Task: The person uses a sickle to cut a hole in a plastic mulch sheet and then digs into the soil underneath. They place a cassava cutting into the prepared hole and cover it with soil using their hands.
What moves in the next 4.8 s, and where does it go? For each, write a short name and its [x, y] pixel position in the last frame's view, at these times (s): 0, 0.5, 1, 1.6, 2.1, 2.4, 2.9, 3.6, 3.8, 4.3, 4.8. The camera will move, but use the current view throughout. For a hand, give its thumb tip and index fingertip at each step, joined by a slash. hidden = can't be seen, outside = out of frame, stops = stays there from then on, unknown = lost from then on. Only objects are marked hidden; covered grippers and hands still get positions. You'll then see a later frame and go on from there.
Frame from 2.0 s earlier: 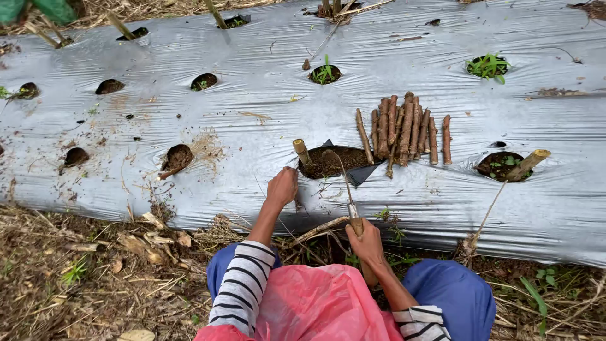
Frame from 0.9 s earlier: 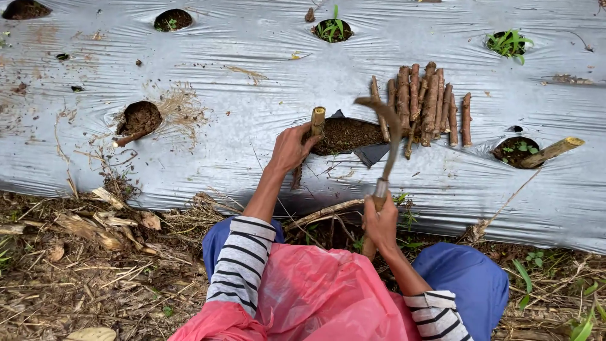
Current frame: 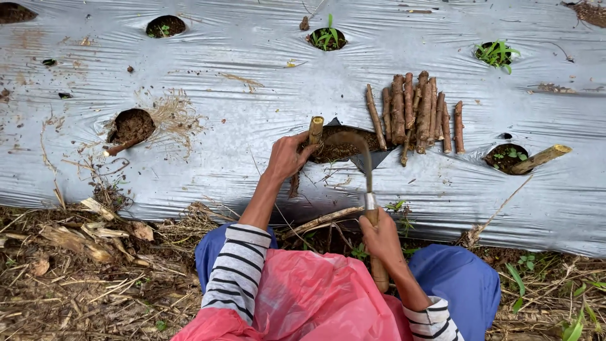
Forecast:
sickle with wooden handle: [370, 201] [364, 208] [368, 193] [383, 187] [354, 193] [369, 176] [354, 186] [370, 201] [371, 202] [387, 203] [351, 211]
thick yellowish cassava stump: [315, 133] [313, 134] [312, 131] [302, 141] [299, 144] [296, 149] [300, 167] [297, 167] [293, 156] [286, 148] [274, 141]
left hand: [314, 148]/[310, 135] [313, 149]/[307, 133] [316, 142]/[312, 129] [307, 148]/[306, 138] [305, 148]/[303, 142] [306, 155]/[302, 149] [306, 171]/[304, 156] [308, 164]/[303, 159] [304, 155]/[301, 149] [295, 145]/[291, 141] [285, 140]/[274, 135]
right hand: [362, 221]/[366, 226] [361, 225]/[364, 231] [362, 209]/[363, 212] [373, 201]/[372, 199] [356, 211]/[357, 207] [362, 196]/[362, 189] [355, 207]/[359, 205] [360, 215]/[368, 220] [359, 214]/[364, 216] [363, 213]/[365, 217] [347, 230]/[351, 234]

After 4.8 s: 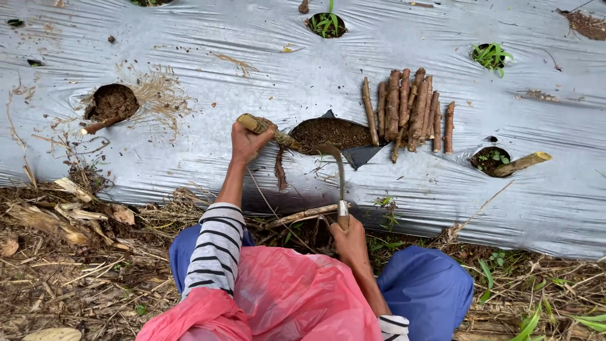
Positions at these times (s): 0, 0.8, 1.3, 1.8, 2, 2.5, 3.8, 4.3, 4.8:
sickle with wooden handle: [343, 208] [346, 190] [359, 183] [363, 181] [363, 182] [363, 195] [337, 191] [331, 195] [330, 191]
thick yellowish cassava stump: [268, 132] [285, 182] [287, 187] [285, 178] [288, 176] [261, 155] [262, 147] [264, 160] [273, 169]
left hand: [280, 131]/[268, 125] [294, 180]/[291, 172] [293, 188]/[289, 182] [297, 189]/[285, 181] [320, 206]/[321, 200] [265, 150]/[263, 151] [281, 153]/[264, 148] [284, 161]/[269, 160] [279, 172]/[270, 172]
right hand: [338, 227]/[342, 231] [342, 208]/[349, 212] [350, 197]/[353, 202] [354, 200]/[357, 203] [355, 199]/[359, 203] [358, 211]/[365, 219] [332, 209]/[334, 213] [324, 214]/[326, 218] [325, 207]/[329, 208]

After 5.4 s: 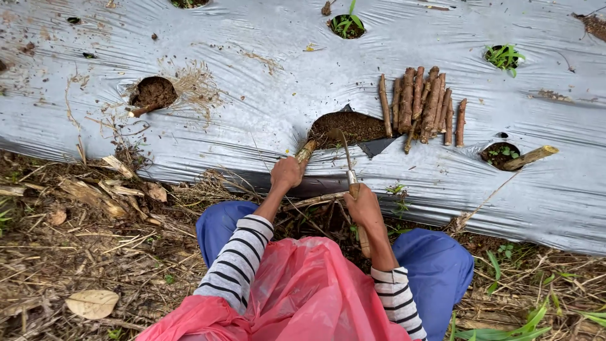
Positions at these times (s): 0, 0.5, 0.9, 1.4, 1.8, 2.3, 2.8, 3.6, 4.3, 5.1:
sickle with wooden handle: [352, 177] [363, 186] [369, 187] [343, 198] [368, 186] [354, 193] [342, 190] [343, 180] [370, 183] [330, 174]
right hand: [349, 194]/[353, 195] [355, 187]/[356, 207] [363, 191]/[356, 204] [338, 200]/[334, 217] [362, 184]/[352, 188] [352, 196]/[350, 214] [335, 190]/[337, 208] [342, 178]/[338, 200] [363, 185]/[353, 205] [327, 173]/[324, 196]

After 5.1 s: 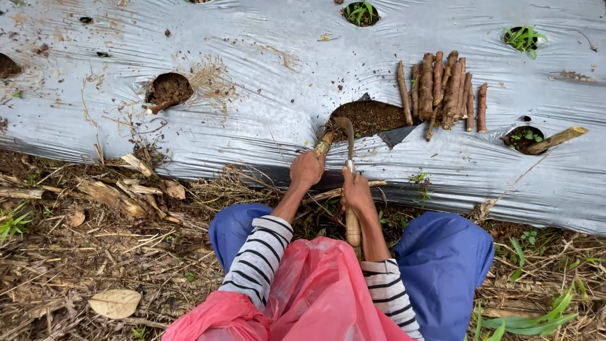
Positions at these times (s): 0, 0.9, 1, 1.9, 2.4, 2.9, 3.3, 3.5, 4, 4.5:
sickle with wooden handle: [349, 168] [352, 173] [350, 176] [342, 179] [349, 180] [355, 184] [361, 181] [364, 180] [376, 168] [377, 179]
thick yellowish cassava stump: [319, 152] [323, 158] [321, 160] [316, 168] [318, 166] [318, 161] [317, 157] [316, 157] [318, 162] [322, 162]
left hand: [323, 159]/[315, 168] [328, 161]/[317, 173] [327, 165]/[315, 178] [323, 171]/[311, 185] [323, 169]/[312, 182] [322, 167]/[311, 173] [320, 161]/[310, 165] [321, 160]/[312, 160] [326, 164]/[314, 173] [328, 166]/[314, 173]
right hand: [346, 168]/[343, 190] [348, 175]/[347, 198] [346, 177]/[345, 201] [342, 181]/[345, 196] [344, 185]/[351, 203] [350, 188]/[352, 207] [358, 183]/[360, 203] [360, 184]/[361, 203] [371, 171]/[372, 187] [371, 183]/[371, 198]

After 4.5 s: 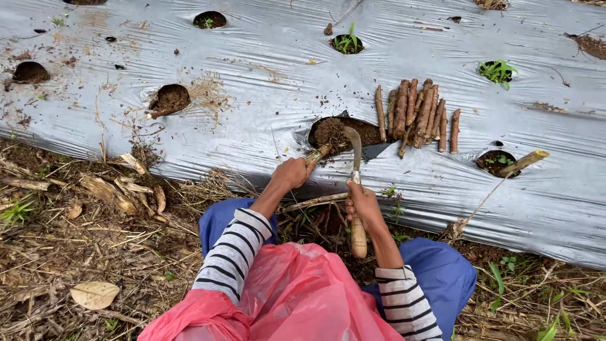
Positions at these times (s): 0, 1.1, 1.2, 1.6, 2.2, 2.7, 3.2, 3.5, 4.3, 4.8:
sickle with wooden handle: [356, 177] [354, 171] [364, 181] [363, 184] [361, 175] [364, 183] [369, 188] [367, 187] [373, 186] [365, 186]
thick yellowish cassava stump: [309, 162] [306, 161] [301, 162] [294, 147] [287, 138] [300, 92] [298, 94] [303, 102] [296, 108] [300, 114]
left hand: [314, 165]/[302, 173] [311, 164]/[301, 174] [308, 164]/[296, 171] [301, 154]/[290, 149] [309, 142]/[306, 158] [309, 121]/[302, 111] [299, 118]/[300, 105] [316, 125]/[297, 108] [305, 124]/[309, 109] [307, 127]/[316, 118]
right hand: [350, 181]/[350, 195] [348, 174]/[346, 188] [356, 185]/[356, 201] [360, 193]/[363, 202] [353, 186]/[360, 197] [360, 192]/[364, 203] [362, 198]/[364, 209] [362, 197]/[366, 210] [369, 199]/[373, 207] [363, 194]/[366, 205]

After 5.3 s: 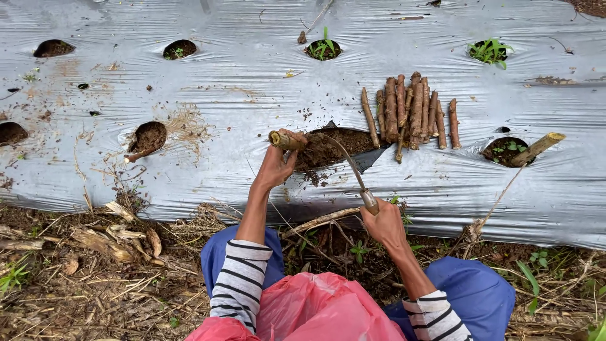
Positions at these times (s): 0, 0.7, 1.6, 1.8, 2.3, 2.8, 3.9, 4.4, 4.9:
thick yellowish cassava stump: [288, 141] [280, 146] [265, 131] [261, 132] [254, 130] [248, 130] [255, 133] [255, 136] [263, 138]
left hand: [296, 152]/[306, 143] [297, 151]/[296, 134] [286, 140]/[284, 134] [284, 140]/[280, 131] [277, 139]/[269, 128] [273, 138]/[262, 128] [278, 137]/[267, 127] [278, 137]/[266, 129] [286, 141]/[276, 134]

